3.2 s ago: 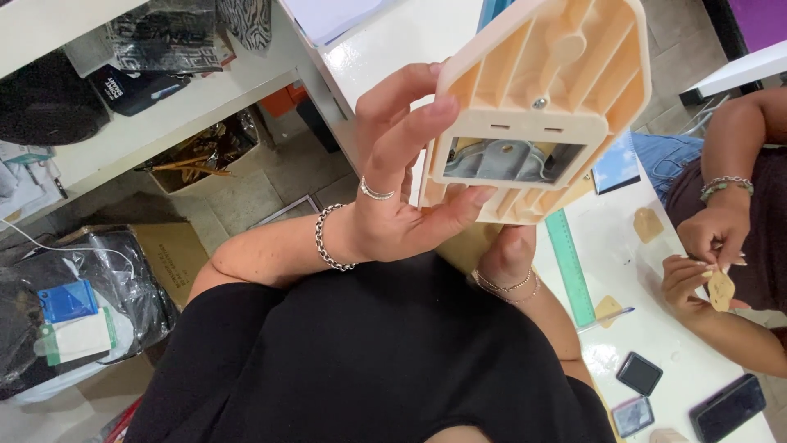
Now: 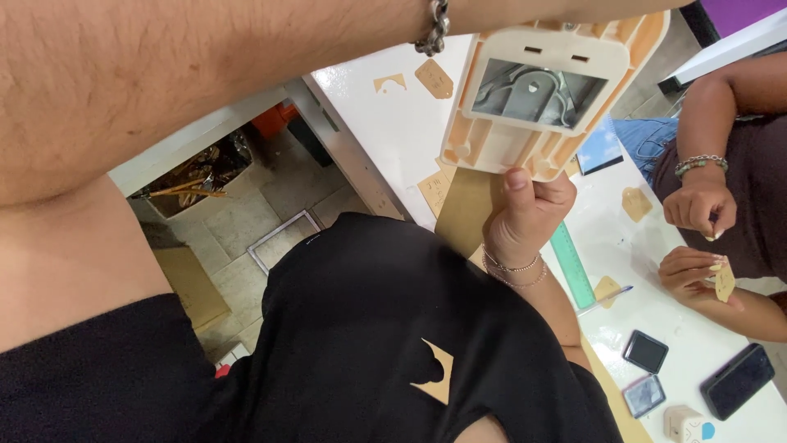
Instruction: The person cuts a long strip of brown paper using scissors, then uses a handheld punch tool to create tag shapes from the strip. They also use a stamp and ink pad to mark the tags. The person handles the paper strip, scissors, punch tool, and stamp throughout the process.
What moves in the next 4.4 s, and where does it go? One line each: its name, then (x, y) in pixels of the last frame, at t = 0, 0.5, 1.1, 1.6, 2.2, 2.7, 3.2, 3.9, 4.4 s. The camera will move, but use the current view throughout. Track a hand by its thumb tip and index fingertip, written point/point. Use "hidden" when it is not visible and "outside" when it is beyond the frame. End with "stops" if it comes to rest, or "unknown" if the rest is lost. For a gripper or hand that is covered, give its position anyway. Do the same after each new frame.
cream and blue tag punch: hidden hidden (437, 72) (457, 100) (437, 106) (430, 107) stops
long brown paper strip with tag-shaped end: (470, 212) (480, 214) (635, 267) (772, 351) outside outside outside (652, 432) (674, 439)
right hand: (520, 168)/(521, 149) (554, 207)/(505, 145) (587, 304)/(601, 219) unknown

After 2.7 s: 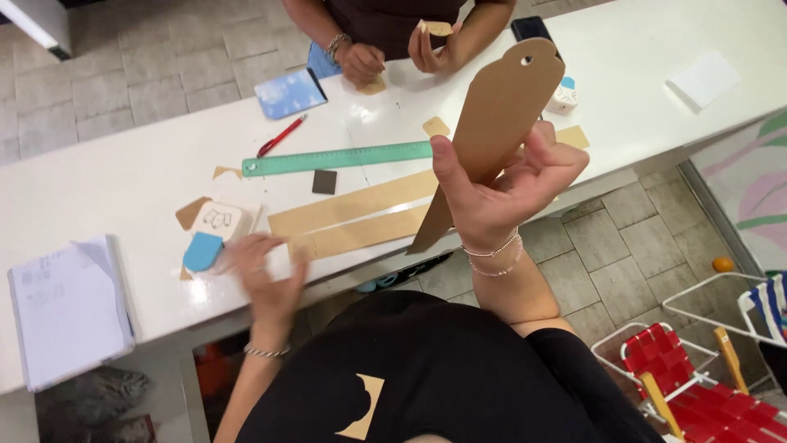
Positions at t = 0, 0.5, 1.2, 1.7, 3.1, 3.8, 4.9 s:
long brown paper strip with tag-shaped end: (486, 141) (502, 174) (499, 157) (511, 142) (449, 188) (416, 225) (462, 196)
left hand: (298, 246)/(283, 243) (439, 231)/(441, 229) (446, 228)/(449, 226) (444, 223)/(449, 212) (313, 254)/(308, 240) (369, 197)/(372, 181) (321, 200)/(308, 183)
right hand: (439, 147)/(523, 150) (477, 184)/(563, 175) (475, 173)/(547, 155) (441, 182)/(513, 159) (442, 230)/(465, 191) (430, 266)/(445, 222) (604, 214)/(628, 188)

